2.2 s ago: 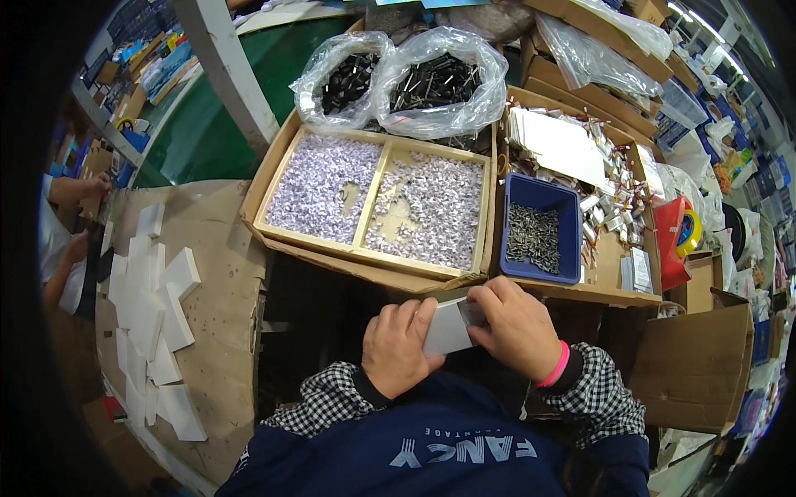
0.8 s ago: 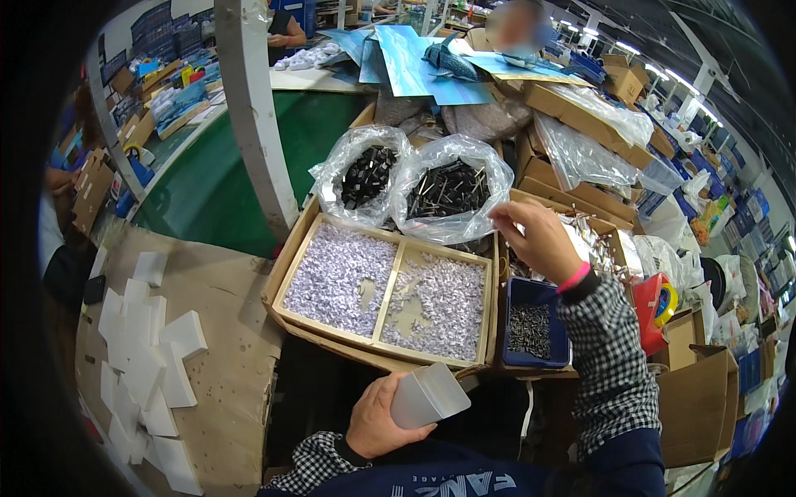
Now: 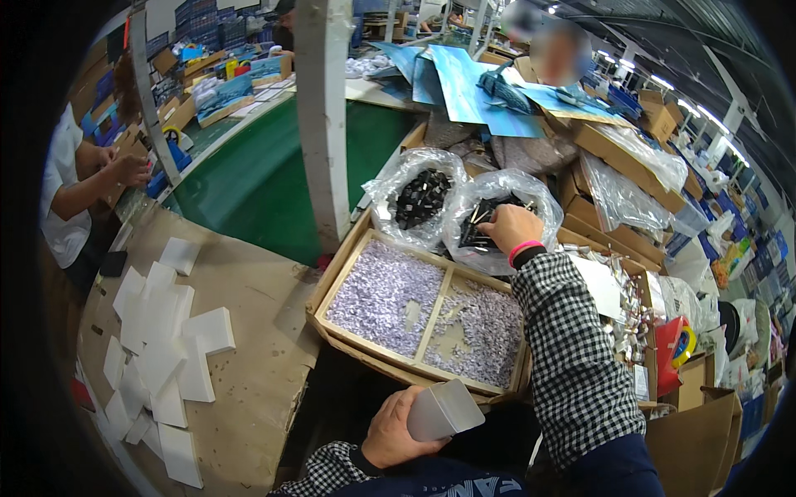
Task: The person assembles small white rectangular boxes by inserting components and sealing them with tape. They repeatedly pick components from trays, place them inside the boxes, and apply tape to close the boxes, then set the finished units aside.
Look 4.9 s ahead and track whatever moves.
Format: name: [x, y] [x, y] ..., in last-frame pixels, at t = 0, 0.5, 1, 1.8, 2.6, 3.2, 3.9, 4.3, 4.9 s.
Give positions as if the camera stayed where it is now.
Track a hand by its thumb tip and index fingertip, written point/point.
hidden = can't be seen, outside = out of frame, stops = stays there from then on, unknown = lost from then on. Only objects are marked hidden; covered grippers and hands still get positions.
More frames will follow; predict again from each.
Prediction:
small white cardboard box: [440, 411] [427, 407] [430, 397] [420, 389] [444, 403] [424, 397] [415, 403] [420, 404] [423, 404]
small black screwdriver: hidden [487, 225] [482, 250] [461, 326] [458, 386] hidden hidden hidden hidden
small black plastic component: hidden hidden [424, 208] [449, 337] hidden hidden hidden hidden hidden
left hand: [447, 440]/[425, 389] [438, 435]/[410, 381] [439, 425]/[407, 368] [428, 417]/[398, 368] [449, 423]/[425, 379] [435, 422]/[401, 377] [426, 427]/[393, 384] [431, 427]/[398, 384] [435, 424]/[407, 380]
right hand: [481, 228]/[497, 227] [490, 213]/[501, 218] [428, 207]/[423, 190] [463, 335]/[456, 318] [476, 382]/[475, 368] [434, 344]/[432, 334] [437, 301]/[438, 293] [448, 334]/[445, 327] [460, 402]/[448, 393]

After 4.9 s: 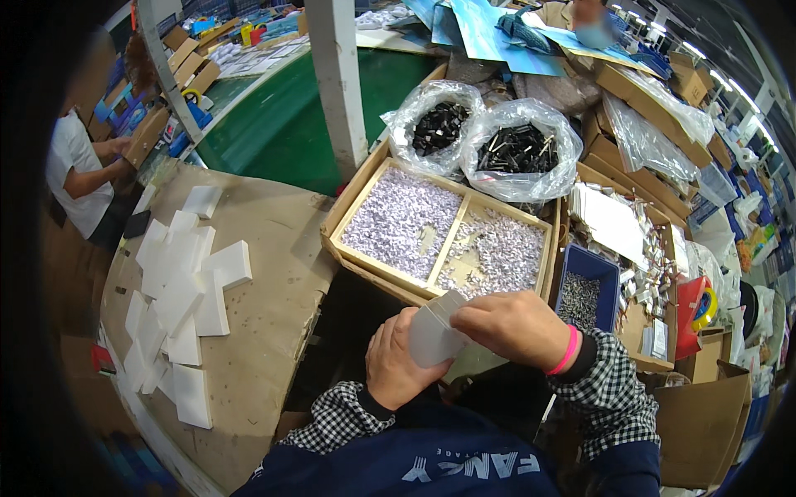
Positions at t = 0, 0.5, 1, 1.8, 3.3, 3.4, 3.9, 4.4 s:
small white cardboard box: [435, 334] [469, 352] [482, 395] [473, 413] [494, 418] [494, 418] [485, 421] [487, 422]
left hand: [447, 358]/[419, 307] [477, 389]/[452, 313] [482, 421]/[471, 363] [461, 385]/[464, 380] [491, 439]/[501, 373] [491, 442]/[503, 374] [481, 417]/[494, 389] [479, 422]/[493, 397]
right hand: [470, 330]/[459, 319] [499, 357]/[506, 343] [497, 398]/[512, 372] [497, 397]/[485, 387] [509, 406]/[506, 395] [508, 405]/[505, 395] [498, 412]/[499, 396] [512, 404]/[502, 399]

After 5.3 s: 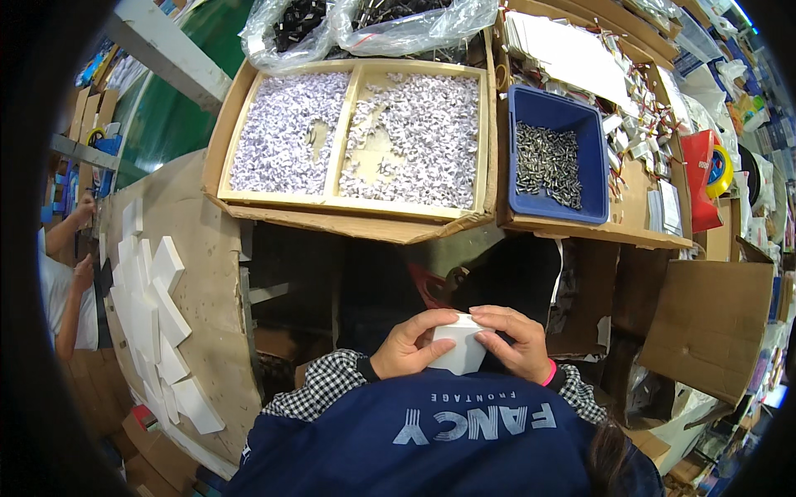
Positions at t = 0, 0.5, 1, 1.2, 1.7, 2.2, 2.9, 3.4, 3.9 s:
small white cardboard box: [460, 344] [459, 348] [461, 347] [462, 331] [450, 323] [450, 324] [458, 322] [455, 312] [450, 319]
strip of clear tape: hidden hidden hidden hidden [706, 206] [711, 206] [700, 223] [617, 263] [467, 312]
left hand: [448, 349]/[454, 318] [450, 351]/[453, 322] [453, 341]/[452, 322] [449, 321]/[447, 301] [441, 305]/[439, 291] [438, 303]/[438, 289] [450, 322]/[444, 288] [452, 319]/[447, 292] [448, 325]/[448, 301]
right hand: [477, 338]/[474, 319] [474, 336]/[468, 319] [481, 334]/[475, 323] [545, 297]/[538, 289] [713, 210]/[707, 209] [718, 206]/[710, 202] [705, 228]/[702, 222] [678, 257]/[669, 262] [480, 306]/[473, 312]

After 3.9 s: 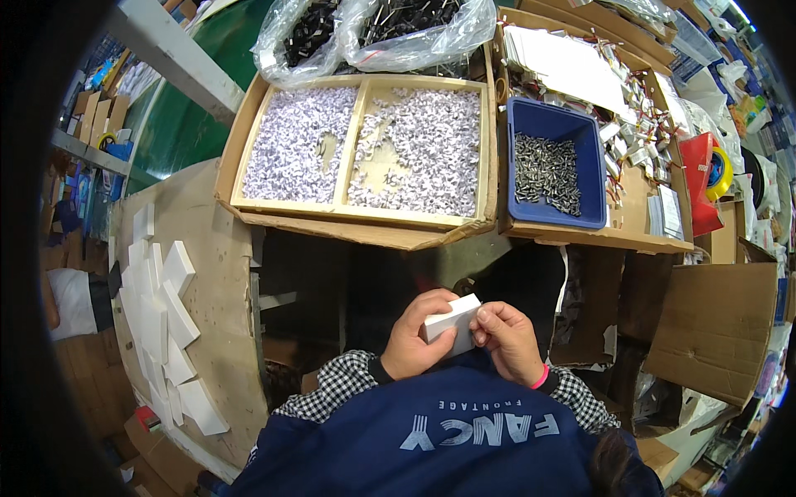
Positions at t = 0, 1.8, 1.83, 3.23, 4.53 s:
small white cardboard box: [454, 326] [450, 326] [450, 326] [385, 322] [127, 297]
strip of clear tape: [471, 318] [455, 316] [454, 316] hidden hidden
left hand: [453, 332]/[452, 308] [453, 336]/[449, 307] [452, 336]/[449, 308] [352, 297]/[375, 263] [430, 289]/[442, 286]
right hand: [483, 312]/[477, 318] [460, 314]/[479, 306] [461, 315]/[481, 305] [423, 315]/[411, 282] [582, 118]/[576, 87]

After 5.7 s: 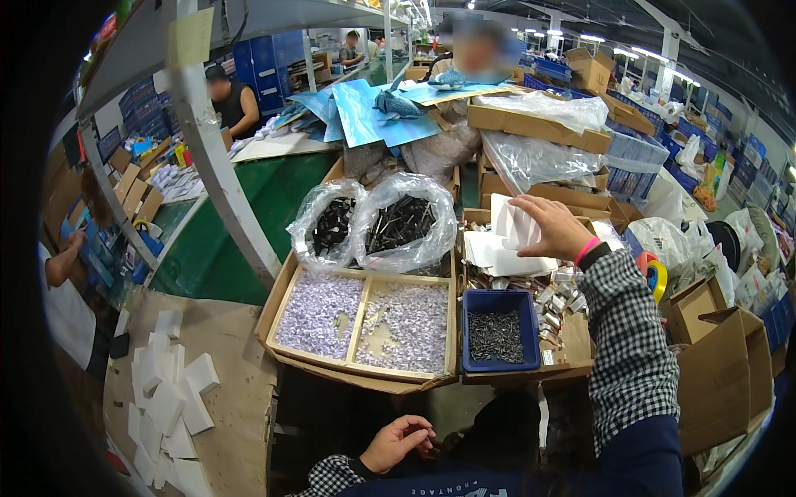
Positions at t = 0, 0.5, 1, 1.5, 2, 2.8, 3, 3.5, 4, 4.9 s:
small white cardboard box: [516, 224] [432, 411] [430, 448] [439, 447] [439, 439] [446, 420] [446, 414] [446, 413] [442, 420] [443, 437]
left hand: [423, 433]/[430, 425] [452, 455]/[410, 365] [428, 472]/[407, 423] [431, 469]/[418, 426] [443, 477]/[423, 414] [451, 451]/[436, 392] [452, 443]/[431, 386] [449, 437]/[437, 390] [452, 447]/[431, 394] [456, 457]/[435, 407]
right hand: [518, 257]/[509, 202] [439, 458]/[429, 370] [449, 448]/[436, 413] [451, 439]/[437, 417] [460, 460]/[434, 405] [462, 423]/[452, 403] [473, 414]/[451, 400] [467, 417]/[455, 398] [462, 423]/[451, 402] [458, 436]/[452, 421]

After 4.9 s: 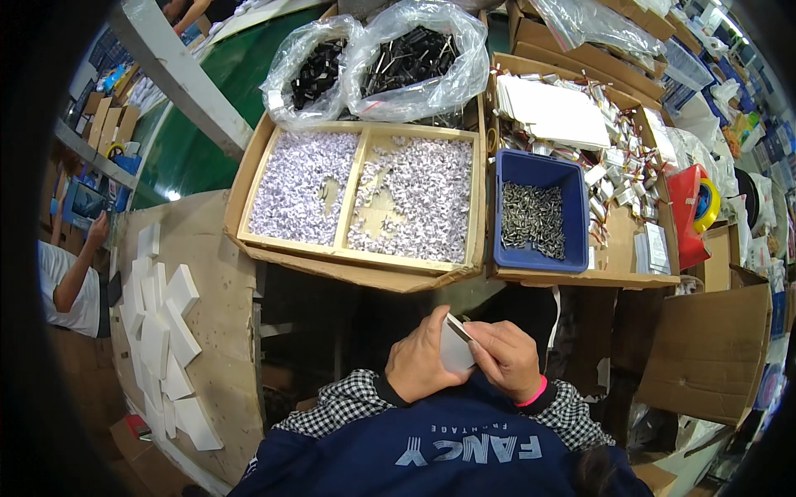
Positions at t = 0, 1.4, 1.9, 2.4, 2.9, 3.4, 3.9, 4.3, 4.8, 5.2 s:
small white cardboard box: [456, 347] [461, 345] [460, 359] [453, 369] [453, 380] [471, 359] [471, 346] [478, 367] stops
left hand: [467, 366]/[447, 303] [460, 364]/[452, 305] [465, 356]/[447, 304] [439, 355]/[486, 358] [438, 364]/[489, 370] [470, 346]/[474, 329] [471, 367]/[463, 310] [475, 378]/[482, 327] stops
right hand: [473, 345]/[468, 326] [477, 338]/[471, 320] [470, 353]/[468, 320] [467, 359]/[468, 333] [467, 367]/[465, 349] [485, 339]/[489, 318] [479, 341]/[481, 322] [482, 356]/[476, 333] [505, 347]/[493, 329] [495, 354]/[486, 333]

